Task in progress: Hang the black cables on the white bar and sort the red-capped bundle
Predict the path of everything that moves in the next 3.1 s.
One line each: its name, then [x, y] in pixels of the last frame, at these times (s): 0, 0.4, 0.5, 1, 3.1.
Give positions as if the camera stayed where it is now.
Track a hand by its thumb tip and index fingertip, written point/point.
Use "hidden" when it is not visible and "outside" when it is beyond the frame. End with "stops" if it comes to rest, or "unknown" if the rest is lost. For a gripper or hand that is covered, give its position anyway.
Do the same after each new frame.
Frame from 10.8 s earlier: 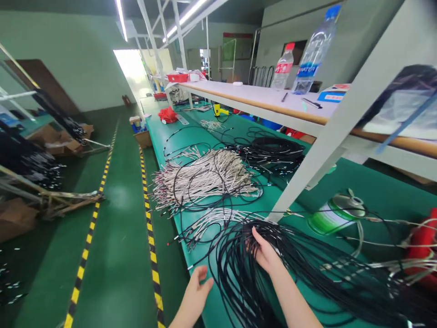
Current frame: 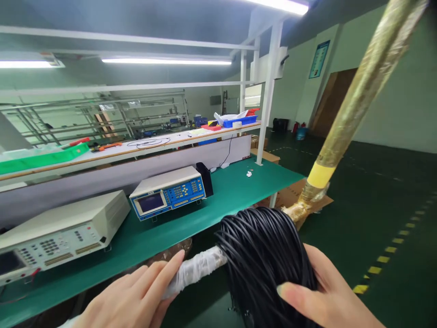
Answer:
large black cable bundle: [265, 260] [254, 267] [256, 262] [257, 274] [247, 253]
right hand: [274, 278]/[261, 257] [267, 289]/[261, 258] [267, 289]/[261, 259] [298, 269]/[288, 244] outside

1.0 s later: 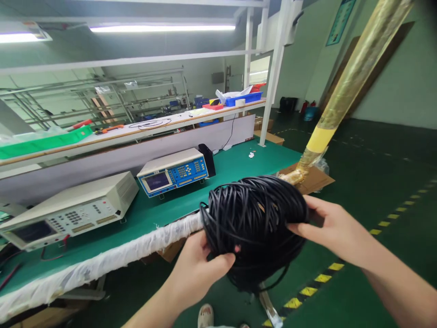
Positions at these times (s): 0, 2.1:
large black cable bundle: [253, 228] [249, 210]
left hand: [232, 256]/[236, 247] [197, 316]/[198, 309]
right hand: [288, 221]/[281, 203] outside

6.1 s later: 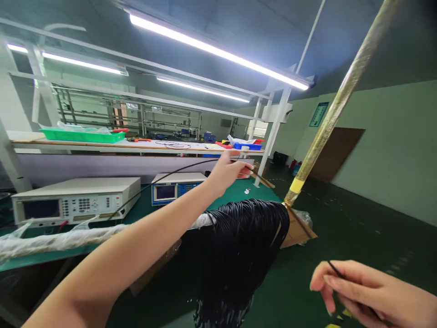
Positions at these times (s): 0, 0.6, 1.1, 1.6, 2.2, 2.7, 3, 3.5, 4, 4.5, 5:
large black cable bundle: [246, 241] [246, 241] [246, 241] [256, 236] [259, 239] [258, 235] stops
small black cable bundle: hidden hidden hidden [228, 226] [131, 248] [132, 246] [132, 246] [132, 252] [125, 247] [127, 246] [129, 251]
single black cable: [236, 164] [265, 198] hidden hidden hidden hidden hidden hidden hidden hidden hidden
single black cable: hidden hidden hidden hidden hidden hidden hidden hidden [163, 246] [145, 244] [140, 255]
left hand: [246, 168]/[244, 157] [251, 195]/[250, 190] [218, 259]/[215, 248] [245, 233]/[244, 243] [149, 268]/[144, 266] [128, 309]/[116, 299] [186, 278]/[181, 264] [191, 302]/[188, 290] outside/[153, 327] [160, 311]/[155, 304] outside
right hand: [335, 274]/[328, 273] [298, 218]/[289, 223] [275, 211]/[275, 202] [253, 207]/[251, 200] [259, 211]/[254, 204] [180, 319]/[183, 300] outside/[185, 309] [216, 300]/[218, 294] outside outside outside

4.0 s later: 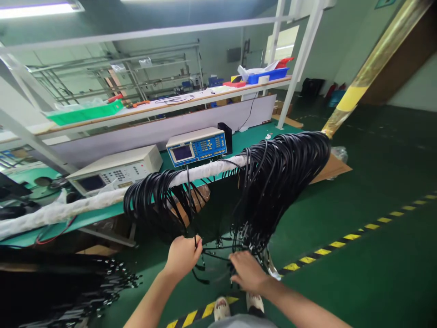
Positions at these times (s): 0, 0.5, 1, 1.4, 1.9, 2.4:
single black cable: [189, 196] [172, 197] [172, 204] [187, 207] [98, 113] hidden
left hand: [202, 247]/[196, 245] [199, 237]/[194, 233] [195, 253]/[187, 258] [193, 234]/[195, 238] [60, 110]/[80, 145] [181, 158]/[179, 153]
right hand: [226, 273]/[226, 261] [206, 300]/[207, 297] [248, 289]/[247, 280] [196, 303]/[197, 304] [234, 286]/[233, 281] [220, 287]/[220, 279]

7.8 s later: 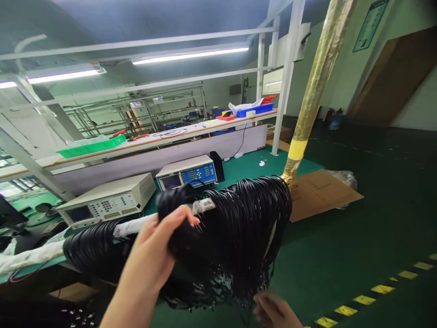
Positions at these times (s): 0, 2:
small black cable bundle: [176, 208] [54, 232]
left hand: [188, 209]/[194, 223] [72, 220]/[55, 236]

